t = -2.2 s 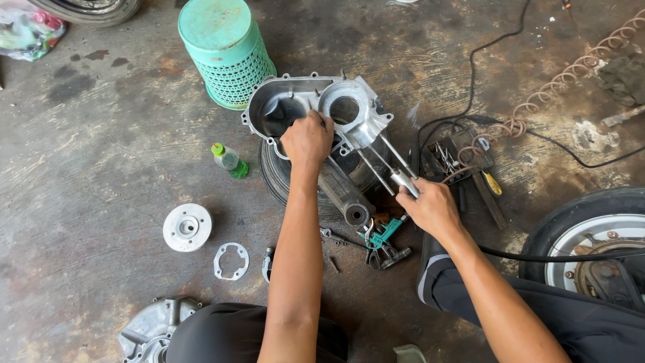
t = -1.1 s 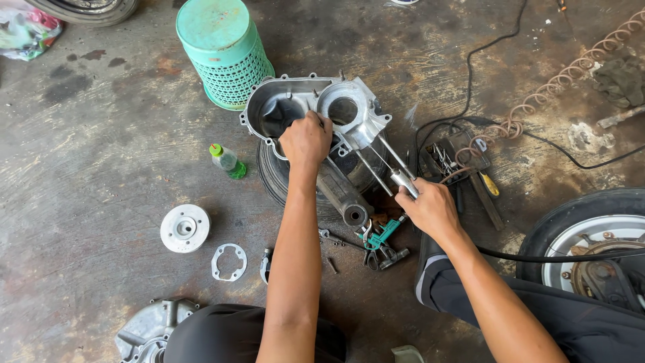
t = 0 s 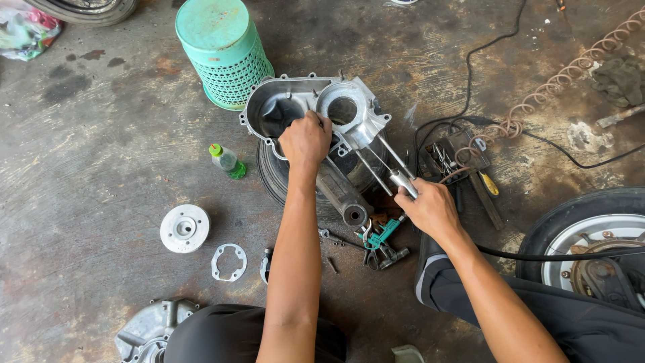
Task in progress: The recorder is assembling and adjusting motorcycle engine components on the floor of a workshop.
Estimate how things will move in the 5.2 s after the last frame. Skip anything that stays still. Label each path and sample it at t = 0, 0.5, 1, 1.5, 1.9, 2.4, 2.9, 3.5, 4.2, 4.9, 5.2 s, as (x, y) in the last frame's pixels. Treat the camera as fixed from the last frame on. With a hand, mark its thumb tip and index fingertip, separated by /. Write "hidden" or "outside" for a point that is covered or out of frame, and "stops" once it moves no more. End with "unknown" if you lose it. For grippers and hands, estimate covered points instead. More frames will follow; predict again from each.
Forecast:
right hand: (401, 191)/(409, 194) (400, 191)/(408, 191) (397, 189)/(405, 189) (396, 188)/(405, 182) stops

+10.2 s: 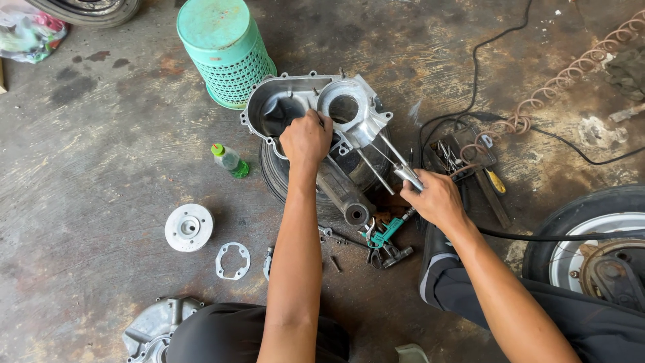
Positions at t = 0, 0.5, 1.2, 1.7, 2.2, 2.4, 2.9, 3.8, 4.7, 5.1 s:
aluminium engine crankcase: (324, 124) (323, 125) (323, 124) (323, 124) (327, 124) (335, 122) (323, 145) (319, 158) (350, 192) (360, 199)
silver rotary grinder handpiece with flexible shaft: (409, 176) (408, 176) (408, 177) (408, 181) (482, 178) (489, 164) (462, 154) (453, 161) (476, 180) (498, 198)
left hand: (318, 115)/(315, 130) (319, 116)/(315, 130) (318, 115)/(315, 130) (318, 115)/(315, 130) (324, 115)/(316, 128) (324, 113)/(323, 129) (316, 141)/(308, 159) (308, 150)/(310, 172) (313, 179)/(305, 178) (325, 186)/(322, 179)
right hand: (407, 184)/(412, 179) (406, 184)/(412, 179) (405, 185)/(411, 179) (405, 189)/(410, 184) (475, 188)/(484, 182) (487, 173)/(499, 169) (461, 164)/(474, 150) (451, 169)/(468, 154) (457, 194)/(430, 218) (463, 233)/(440, 251)

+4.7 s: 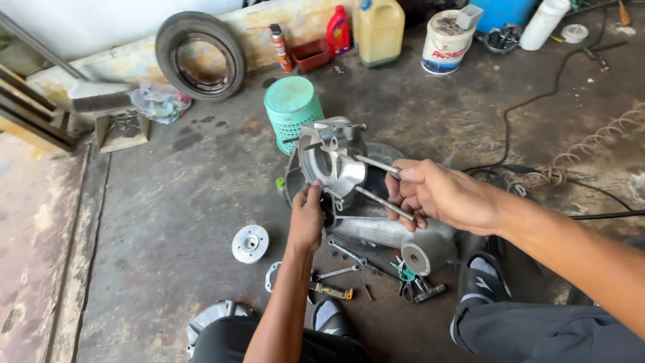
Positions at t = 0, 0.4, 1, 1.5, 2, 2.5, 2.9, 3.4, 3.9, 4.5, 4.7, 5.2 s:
aluminium engine crankcase: (340, 184) (344, 186) (358, 194) (357, 204) (363, 155) (355, 145) (349, 140) (345, 139) (349, 137) (351, 137) (352, 136) (351, 144)
silver rotary grinder handpiece with flexible shaft: (449, 157) (425, 131) stops
left hand: (317, 179)/(316, 183) (324, 182)/(328, 183) (336, 193)/(345, 197) (360, 201)/(359, 206) (316, 145)/(320, 148) (341, 126)/(318, 120) (342, 134)/(311, 117) (317, 134)/(294, 126) (327, 142)/(305, 131) (343, 129)/(322, 104) (357, 128)/(330, 98) (312, 170)/(325, 178)
right hand: (406, 168)/(392, 194) (406, 195)/(395, 217) (435, 177)/(415, 201) (440, 216)/(433, 221) (344, 215)/(346, 207) (329, 209)/(330, 202) (323, 207)/(331, 198) (325, 208)/(337, 208) (337, 210)/(348, 204) (312, 194)/(318, 199) (311, 185)/(316, 196) (325, 174)/(321, 189)

